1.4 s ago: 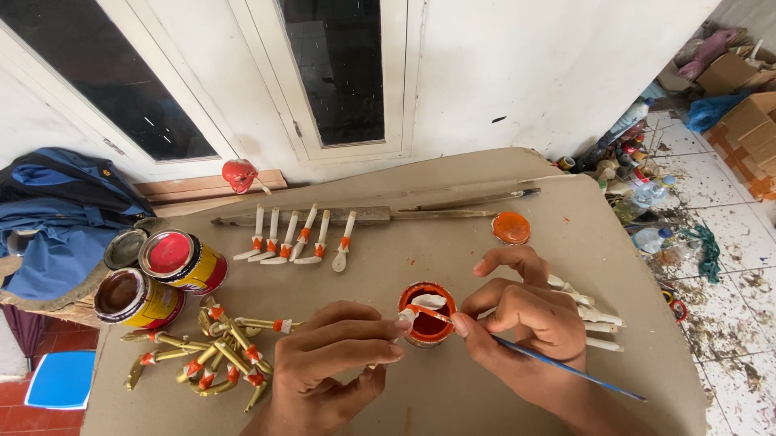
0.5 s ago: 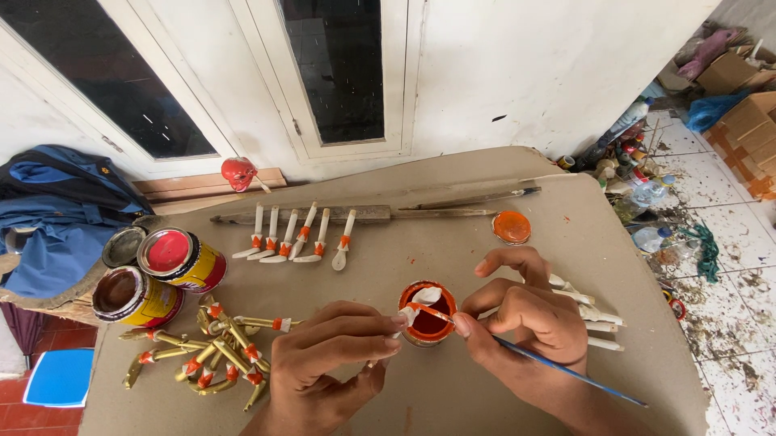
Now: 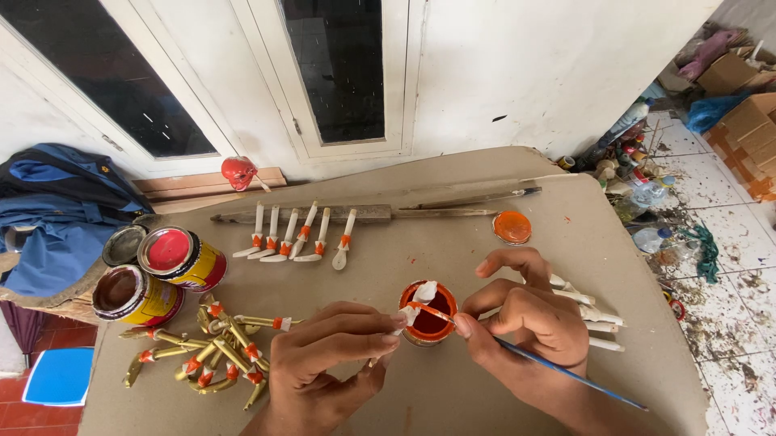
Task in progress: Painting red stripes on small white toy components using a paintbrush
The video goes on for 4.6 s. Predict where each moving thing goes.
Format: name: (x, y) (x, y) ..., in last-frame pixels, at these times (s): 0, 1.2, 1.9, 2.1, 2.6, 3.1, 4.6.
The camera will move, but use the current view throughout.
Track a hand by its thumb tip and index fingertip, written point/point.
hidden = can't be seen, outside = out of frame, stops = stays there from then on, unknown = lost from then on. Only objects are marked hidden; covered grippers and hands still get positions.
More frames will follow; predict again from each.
blue-handled paintbrush: (525, 354) (524, 362) (520, 365) stops
right hand: (462, 314)/(512, 338) (459, 319)/(507, 343) (456, 321)/(503, 346) (456, 319)/(503, 346) (456, 321)/(501, 349) (455, 322)/(500, 349) (463, 318)/(511, 349)

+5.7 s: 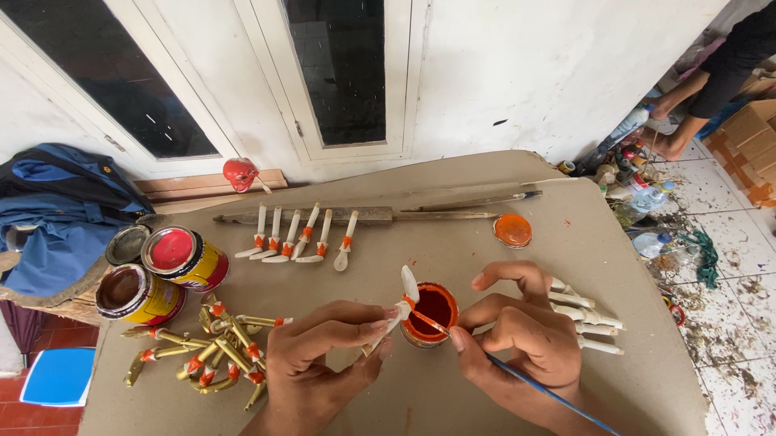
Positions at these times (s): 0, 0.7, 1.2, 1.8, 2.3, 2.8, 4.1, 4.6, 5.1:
blue-handled paintbrush: (513, 371) (515, 367) (518, 360) (512, 356) (505, 363) (495, 365) (494, 360) stops
small white toy arm: (400, 312) (407, 314) (393, 311) (377, 322) (381, 343) stops
left hand: (393, 344)/(387, 329) (393, 349)/(395, 338) (383, 332)/(382, 316) (362, 309)/(372, 269) (372, 316)/(391, 286) (376, 318)/(393, 288) (372, 317)/(392, 286) (373, 318)/(392, 289) (371, 320)/(390, 296)
right hand: (455, 327)/(498, 355) (464, 321)/(508, 354) (452, 334)/(478, 327) (447, 357)/(455, 349) (440, 374)/(455, 368) (431, 375)/(445, 369) (433, 368)/(448, 365) stops

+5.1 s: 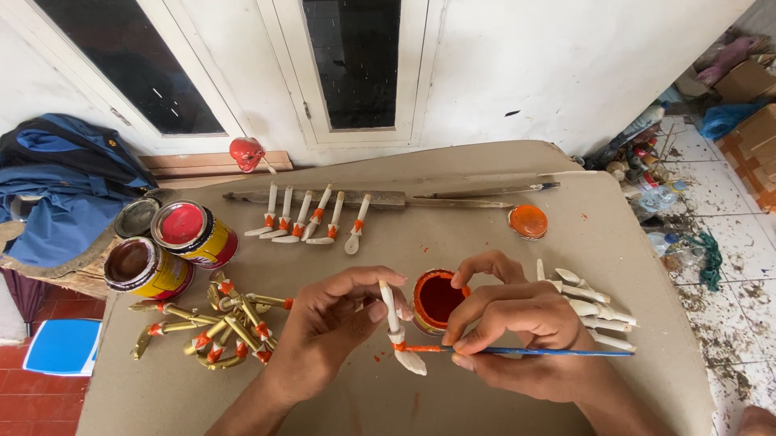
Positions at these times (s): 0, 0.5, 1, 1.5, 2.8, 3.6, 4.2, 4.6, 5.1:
blue-handled paintbrush: (519, 351) (528, 348) (529, 349) (534, 343) (533, 357) stops
left hand: (385, 306)/(406, 283) (383, 307)/(401, 296) (382, 313)/(395, 305) (381, 316)/(389, 312) (395, 318)/(401, 296) (392, 315)/(404, 293) (395, 318)/(404, 296) (396, 317)/(405, 296) (399, 321)/(399, 299)
right hand: (453, 360)/(469, 355) (462, 356)/(481, 354) (461, 363)/(479, 358) (467, 357)/(486, 352) (466, 371)/(486, 366) (468, 365)/(486, 363) (464, 368)/(488, 367) (462, 364)/(482, 366) (462, 373)/(482, 368)

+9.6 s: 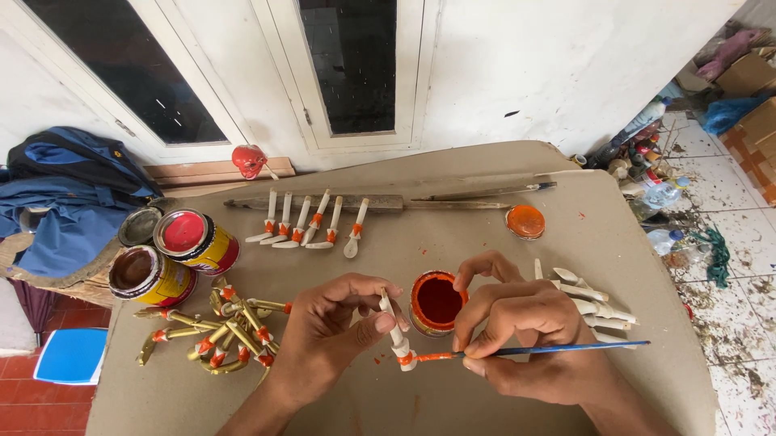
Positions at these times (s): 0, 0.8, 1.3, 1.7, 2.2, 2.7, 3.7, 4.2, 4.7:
blue-handled paintbrush: (531, 350) (530, 349) (527, 350) (531, 346) (531, 343) (540, 340) (482, 300) (477, 297) (512, 265)
small white toy arm: (398, 338) (397, 338) (397, 339) (398, 339) (394, 341) (393, 346) (383, 322) stops
left hand: (395, 318)/(401, 297) (393, 319)/(402, 298) (396, 320)/(400, 298) (396, 321)/(400, 300) (398, 317)/(386, 306) (402, 319)/(374, 308) (387, 297)/(368, 286) stops
right hand: (460, 356)/(483, 360) (457, 355)/(480, 358) (455, 356)/(478, 360) (458, 350)/(484, 357) (460, 347)/(480, 350) (459, 343)/(474, 341) (445, 300)/(444, 299) (441, 294)/(447, 299) (478, 274)/(469, 277)

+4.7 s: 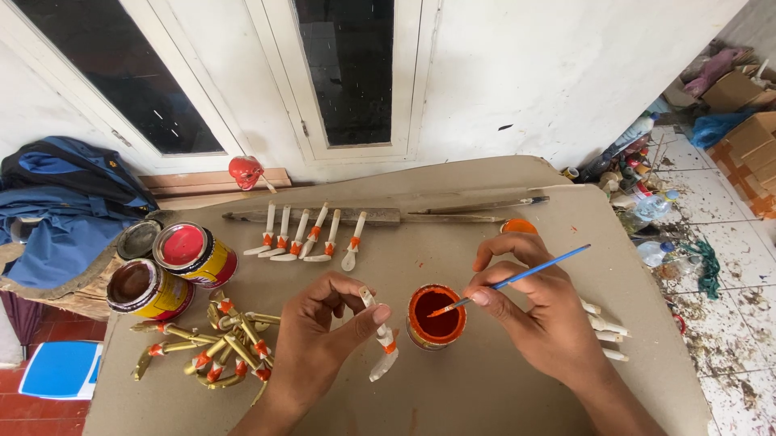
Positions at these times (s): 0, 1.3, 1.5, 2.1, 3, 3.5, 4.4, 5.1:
blue-handled paintbrush: (509, 280) (541, 294) (531, 337) (513, 378) (524, 368) (518, 369) (516, 369) (515, 374)
small white toy arm: (383, 334) (387, 334) (387, 337) (391, 347) stops
left hand: (387, 311)/(369, 299) (386, 312)/(372, 300) (387, 314)/(375, 305) (401, 321)/(382, 315) (397, 320)/(384, 312) (393, 323)/(392, 306) stops
right hand: (477, 288)/(468, 291) (517, 304)/(489, 301) (465, 362)/(473, 349) (436, 376)/(468, 375) (445, 365)/(475, 364) (440, 367)/(472, 369) (438, 370)/(470, 369) (438, 373)/(472, 374)

